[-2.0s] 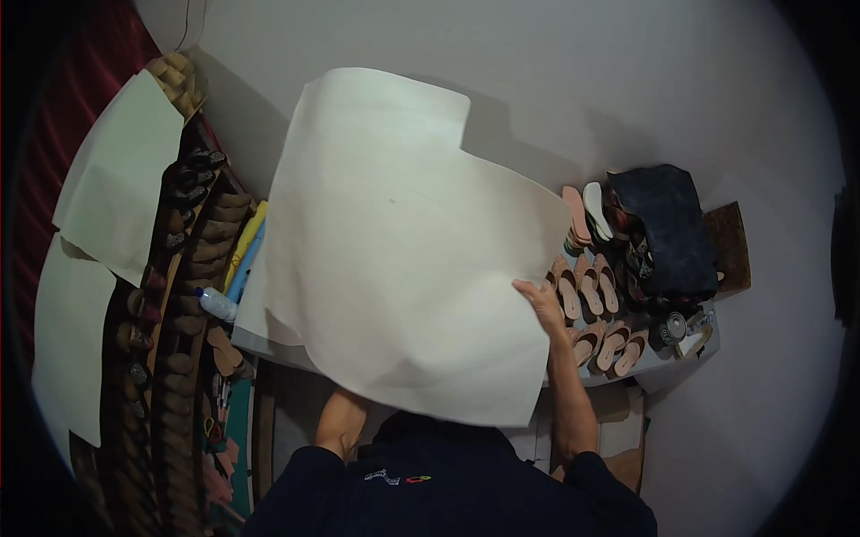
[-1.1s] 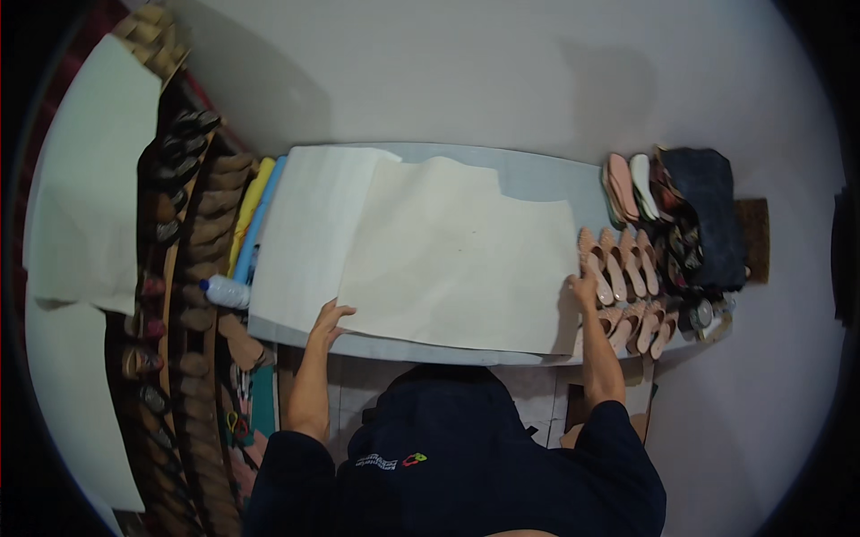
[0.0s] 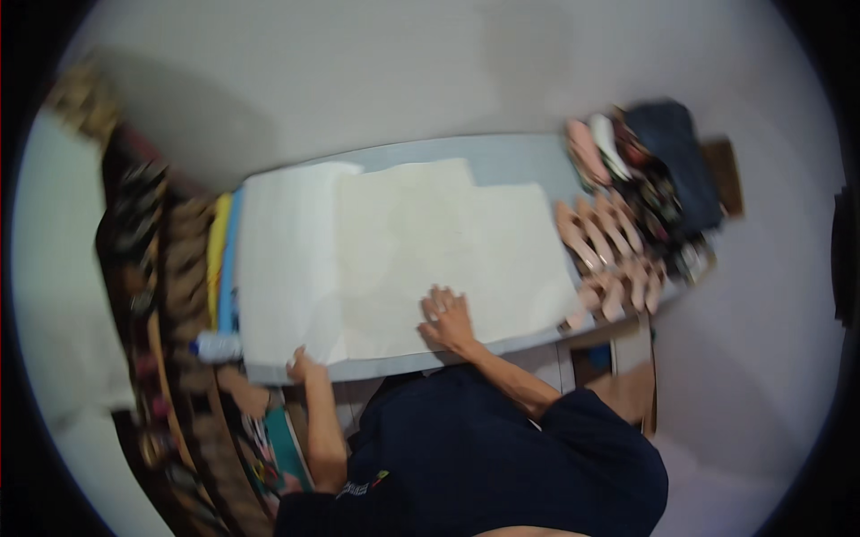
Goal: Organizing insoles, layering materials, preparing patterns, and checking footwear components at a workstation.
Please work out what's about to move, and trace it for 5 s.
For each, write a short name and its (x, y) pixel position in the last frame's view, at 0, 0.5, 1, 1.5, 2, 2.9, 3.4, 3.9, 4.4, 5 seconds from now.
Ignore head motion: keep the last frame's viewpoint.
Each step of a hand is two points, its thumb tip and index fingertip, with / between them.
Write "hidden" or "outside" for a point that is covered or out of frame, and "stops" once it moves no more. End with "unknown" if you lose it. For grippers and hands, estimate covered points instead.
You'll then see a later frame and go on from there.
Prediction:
cream sheet with notched corner: (446, 258) (446, 258) (446, 258) (455, 255) (458, 258) (474, 246) (463, 246) stops
left hand: (300, 347)/(298, 353) (255, 326)/(260, 316) (295, 354)/(305, 350) (336, 343)/(338, 346) (356, 350)/(347, 354) (392, 348)/(381, 343) (389, 348)/(378, 344) (389, 343)/(384, 344) (372, 351)/(367, 347) (360, 365)/(350, 351)
right hand: (423, 327)/(426, 300) (421, 332)/(431, 306) (502, 285)/(516, 269) (559, 272)/(571, 267) (552, 281)/(565, 277) (598, 240)/(602, 237) (583, 251)/(588, 249) (566, 246)/(571, 248) (430, 351)/(433, 350) (424, 380)/(430, 376)

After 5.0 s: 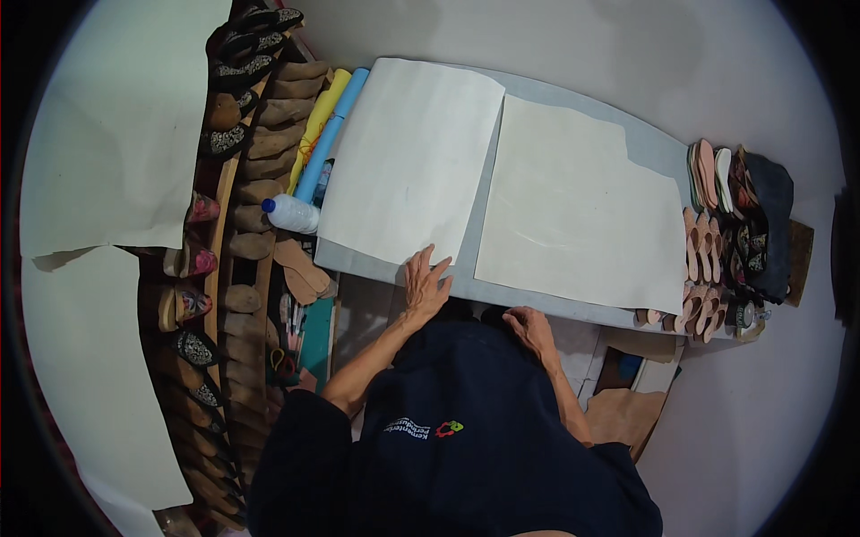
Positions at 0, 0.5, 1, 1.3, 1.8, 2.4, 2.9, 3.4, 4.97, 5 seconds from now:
left hand: (449, 278)/(446, 261) (449, 265)/(442, 250) (438, 237)/(409, 206) (440, 241)/(409, 209) (449, 275)/(443, 255) (454, 279)/(448, 278) (490, 316)/(501, 313) (503, 316)/(513, 305) (522, 376)/(528, 373) (524, 374)/(530, 375)
right hand: (507, 317)/(511, 316) (514, 314)/(516, 313) (506, 318)/(510, 315) (511, 314)/(515, 311) (511, 316)/(514, 313) (508, 313)/(514, 307) (497, 309)/(487, 317) (539, 313)/(494, 315) (517, 378)/(513, 350) (518, 382)/(513, 353)

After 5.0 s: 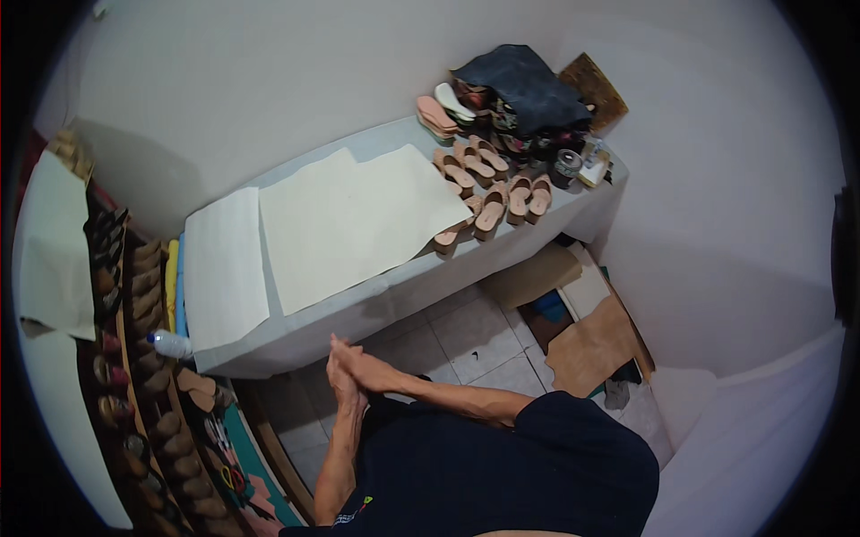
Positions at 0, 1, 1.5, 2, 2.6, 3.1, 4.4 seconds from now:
small gray-blue scraper: (590, 145) (590, 145) (590, 145) (598, 144) (545, 123) (394, 202) (246, 321)
left hand: (327, 346)/(344, 349) (366, 299)/(377, 309) (495, 211)/(503, 222) (550, 192)/(553, 201) (516, 165)/(517, 170) (402, 291)/(406, 291) (260, 376)/(267, 375)
right hand: (336, 359)/(331, 345) (570, 215)/(566, 217) (595, 163)/(593, 165) (593, 156)/(592, 160) (537, 149)/(535, 152) (397, 210)/(393, 214) (270, 329)/(265, 328)

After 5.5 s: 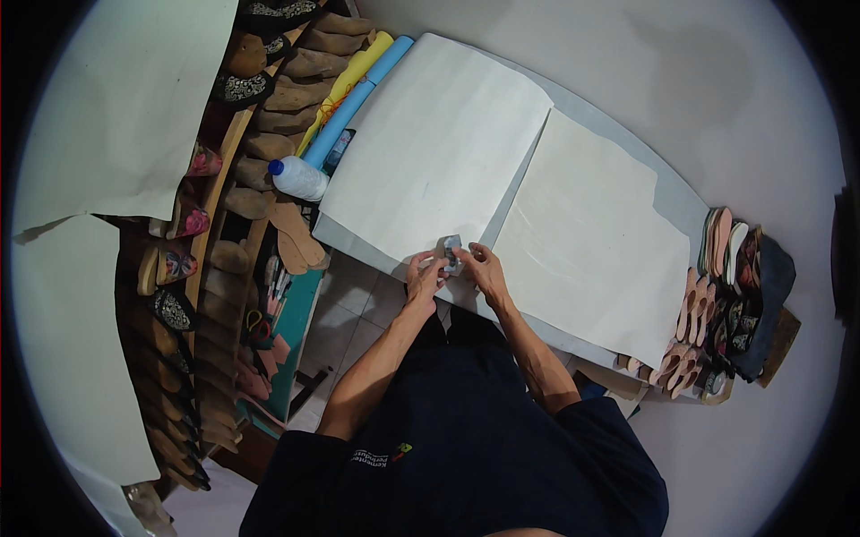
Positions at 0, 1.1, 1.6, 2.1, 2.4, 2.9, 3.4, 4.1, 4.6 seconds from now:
small gray-blue scraper: (450, 255) (420, 267) (426, 259) (432, 252) (452, 225) (466, 205) (509, 152) (498, 179) (488, 179)
left hand: (446, 260)/(433, 255) (385, 245)/(379, 236) (387, 245)/(381, 234) (413, 266)/(416, 251) stops
right hand: (456, 255)/(467, 250) (428, 276)/(429, 270) (438, 264)/(441, 258) (442, 258)/(445, 253) (457, 239)/(460, 235) (468, 216)/(472, 213) (515, 153)/(514, 158) (501, 185)/(504, 172) (485, 195)/(486, 188)

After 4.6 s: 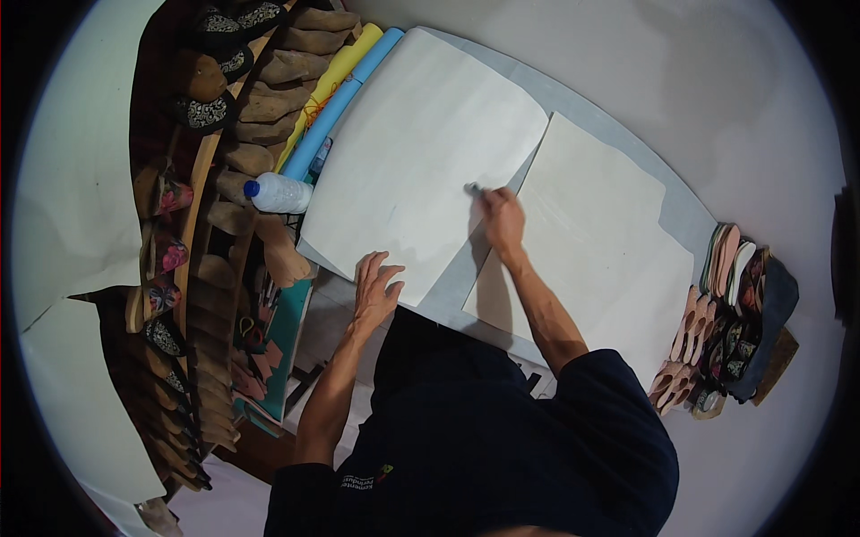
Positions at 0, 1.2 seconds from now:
small gray-blue scraper: (478, 192) (514, 155)
left hand: (399, 287)/(401, 272) (415, 295)/(410, 273)
right hand: (475, 209)/(476, 201) (510, 170)/(511, 164)

